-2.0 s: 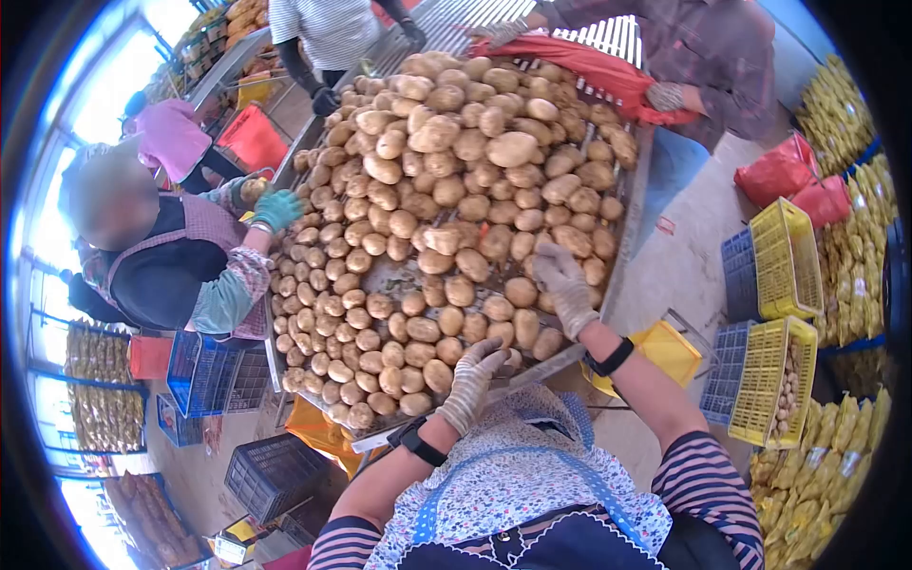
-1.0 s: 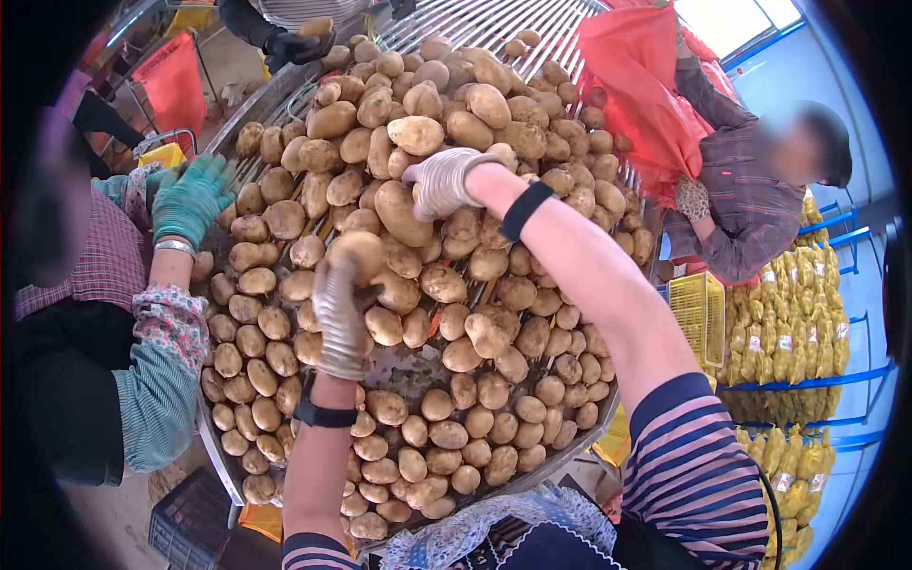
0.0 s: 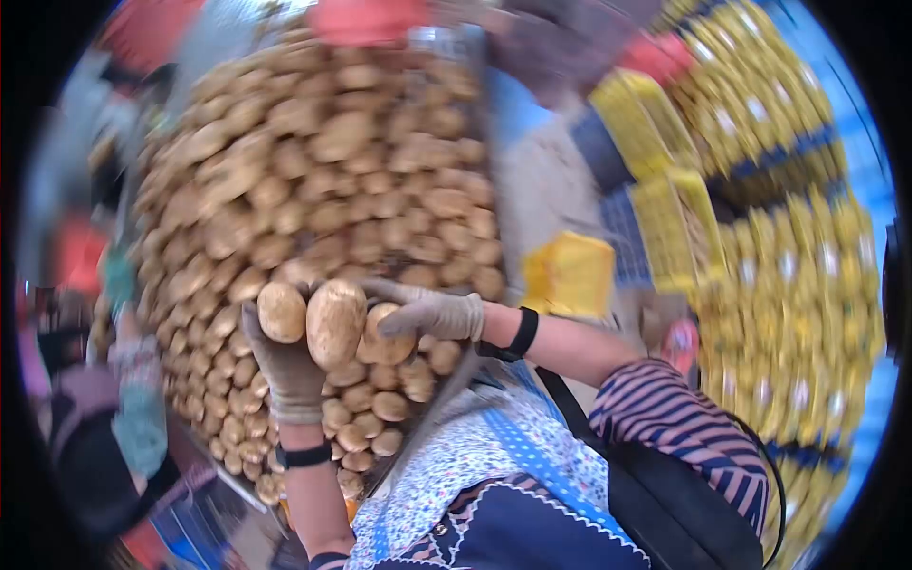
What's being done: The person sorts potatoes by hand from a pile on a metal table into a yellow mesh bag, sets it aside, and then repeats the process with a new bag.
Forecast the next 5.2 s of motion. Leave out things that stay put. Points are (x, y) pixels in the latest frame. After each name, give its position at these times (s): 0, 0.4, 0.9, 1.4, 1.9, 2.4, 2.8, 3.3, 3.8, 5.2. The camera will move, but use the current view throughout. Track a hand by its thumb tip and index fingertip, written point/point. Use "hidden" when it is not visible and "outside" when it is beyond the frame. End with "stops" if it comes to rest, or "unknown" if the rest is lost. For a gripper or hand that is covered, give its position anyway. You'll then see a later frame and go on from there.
handful of potatoes: (335, 322) (611, 310) hidden hidden hidden hidden hidden hidden hidden hidden
handful of potatoes: hidden hidden hidden (228, 167) (245, 192) (227, 325) (227, 334) (413, 311) (601, 286) hidden
left hand: (244, 304)/(296, 282) (617, 264)/(625, 280) (483, 316)/(479, 308) (258, 198)/(231, 169) (265, 197)/(224, 183) (195, 359)/(207, 313) (199, 364)/(204, 318) (356, 298)/(404, 280) (588, 286)/(588, 292) (236, 338)/(262, 309)
right hand: (393, 319)/(363, 285) (604, 347)/(595, 325) (548, 248)/(537, 244) (342, 162)/(321, 130) (327, 170)/(317, 130) (142, 123)/(146, 115) (213, 168)/(187, 157) (443, 286)/(438, 258) (609, 287)/(589, 290) (293, 284)/(292, 242)

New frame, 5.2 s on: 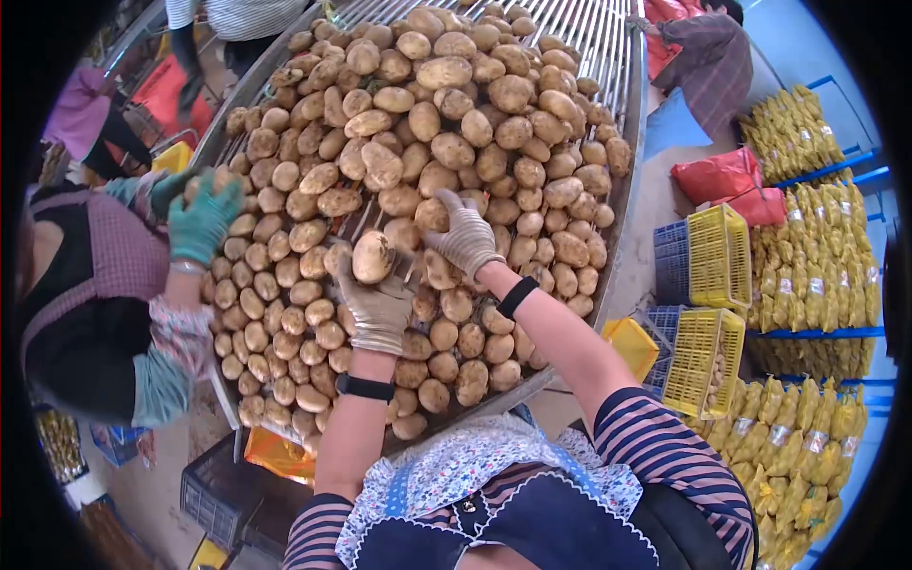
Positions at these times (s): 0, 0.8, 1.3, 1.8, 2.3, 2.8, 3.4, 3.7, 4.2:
potato: (372, 256) (614, 362) (658, 379) hidden hidden hidden hidden hidden hidden
pair of potatoes: (433, 218) (659, 364) hidden hidden hidden hidden hidden hidden hidden
handful of potatoes: hidden hidden hidden hidden hidden (371, 164) (341, 273) (318, 270) (320, 256)
left hand: (345, 253)/(386, 242) (611, 348)/(635, 353) (652, 370)/(649, 382) (528, 363)/(538, 357) (408, 267)/(403, 233) (396, 188)/(386, 155) (296, 264)/(337, 237) (273, 270)/(314, 234) (274, 246)/(324, 220)
right hand: (425, 238)/(442, 200) (689, 359)/(670, 340) (663, 392)/(643, 385) (558, 292)/(552, 277) (457, 238)/(456, 211) (446, 220)/(448, 201) (386, 212)/(392, 185) (360, 225)/(380, 197) (429, 190)/(417, 175)

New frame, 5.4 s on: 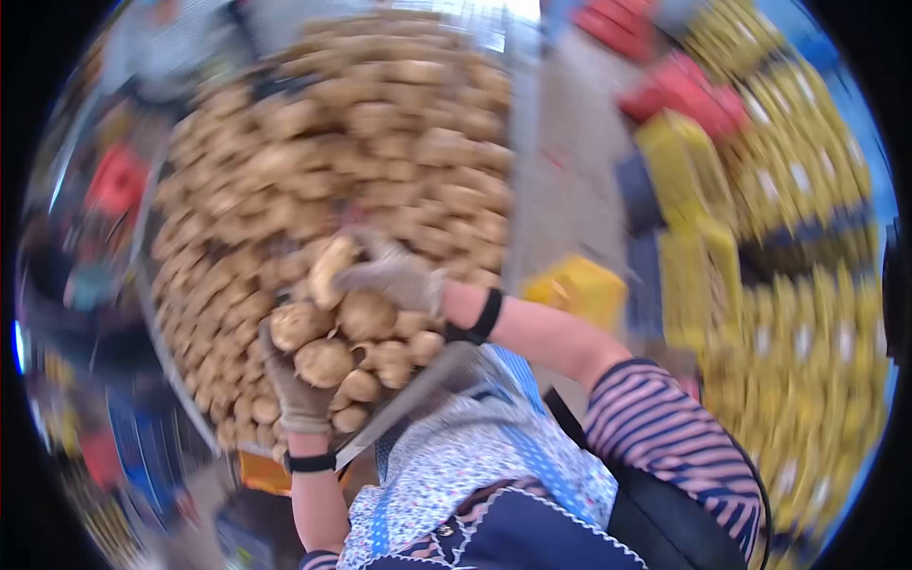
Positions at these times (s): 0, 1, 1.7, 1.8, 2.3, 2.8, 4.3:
pair of potatoes: hidden hidden (262, 229) (262, 229) (344, 280) (611, 332) hidden
left hand: (279, 326)/(299, 299) (365, 333)/(361, 331) (267, 239)/(251, 221) (270, 238)/(256, 221) (295, 240)/(313, 227) (598, 331)/(583, 304) (270, 271)/(265, 261)
right hand: (339, 288)/(330, 244) (562, 272)/(550, 264) (271, 243)/(265, 216) (271, 237)/(268, 213) (351, 272)/(332, 252) (633, 320)/(600, 321) (286, 250)/(287, 218)

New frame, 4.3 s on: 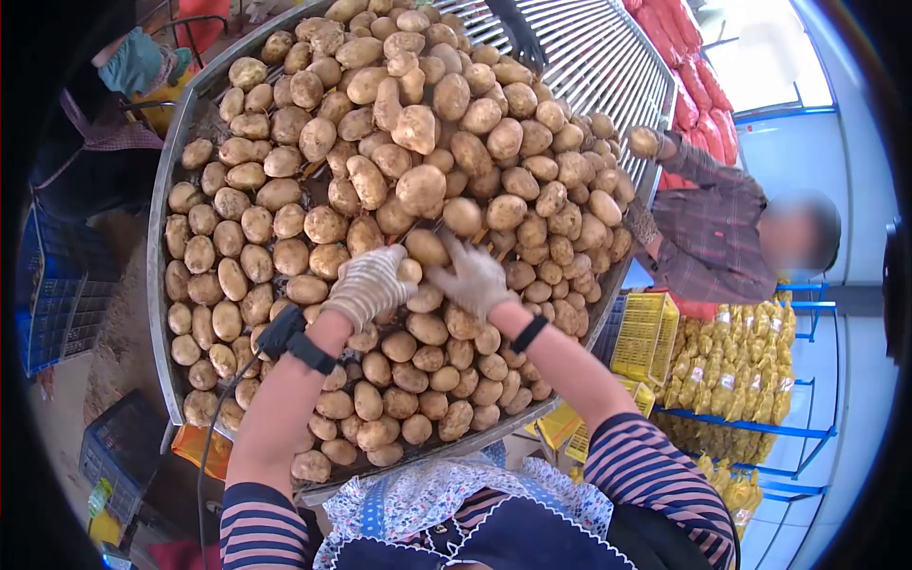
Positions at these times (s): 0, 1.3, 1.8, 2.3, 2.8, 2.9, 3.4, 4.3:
potato: (426, 248) (577, 428) hidden hidden hidden hidden hidden hidden
large potato: hidden hidden (320, 421) (290, 404) (353, 393) (369, 402) (580, 445) hidden
pair of potatoes: hidden hidden hidden (443, 317) (440, 326) (456, 330) (594, 458) hidden
left hand: (412, 282)/(397, 258) (340, 440)/(300, 425) (339, 430)/(303, 408) (265, 422)/(292, 390) (317, 409)/(361, 377) (342, 420)/(376, 384) (589, 449)/(571, 439) (571, 420)/(568, 399)
right hand: (429, 266)/(445, 231) (596, 419)/(575, 409) (530, 412)/(540, 386) (429, 345)/(439, 301) (455, 339)/(441, 295) (458, 351)/(457, 297) (594, 467)/(600, 438) (584, 452)/(591, 437)

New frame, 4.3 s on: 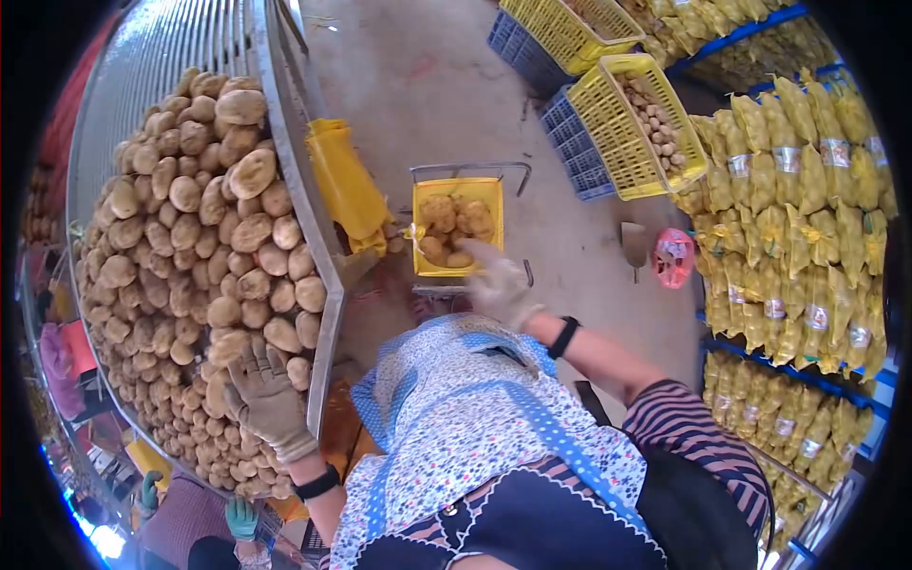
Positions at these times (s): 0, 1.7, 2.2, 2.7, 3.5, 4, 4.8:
yellow mesh bag: (457, 225) (463, 237) (459, 225) (544, 241) (471, 468) (407, 561) (374, 553)
left hand: (233, 382)/(243, 345) (423, 220)/(419, 216) (434, 209)/(434, 205) (550, 264)/(552, 259) (499, 510)/(494, 507) outside outside
right hand: (469, 284)/(464, 252) (511, 141)/(514, 134) (498, 209)/(506, 208) (618, 248)/(617, 248) (478, 482)/(483, 475) outside/(397, 568) outside/(369, 568)

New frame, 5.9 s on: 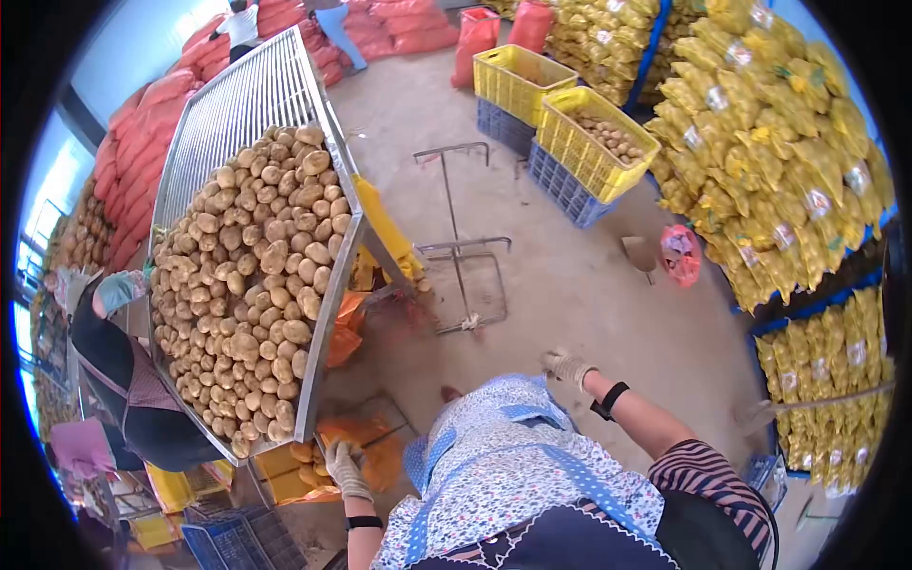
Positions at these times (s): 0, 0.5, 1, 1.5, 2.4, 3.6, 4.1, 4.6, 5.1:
yellow mesh bag: hidden hidden (368, 174) (369, 202) (409, 142) (591, 362) (591, 330) (554, 209) (528, 203)
left hand: (343, 439)/(339, 435) (349, 229)/(333, 218) (363, 208)/(342, 201) (366, 214)/(344, 213) (364, 209)/(341, 203) (626, 419)/(603, 438) (606, 359)/(586, 413) (580, 216)/(559, 217) (572, 219)/(552, 229)
right hand: (541, 359)/(540, 367) (434, 145)/(438, 152) (375, 152)/(379, 156) (361, 190)/(365, 187) (459, 100)/(460, 105) (600, 310)/(575, 330) (615, 292)/(597, 312) outside outside

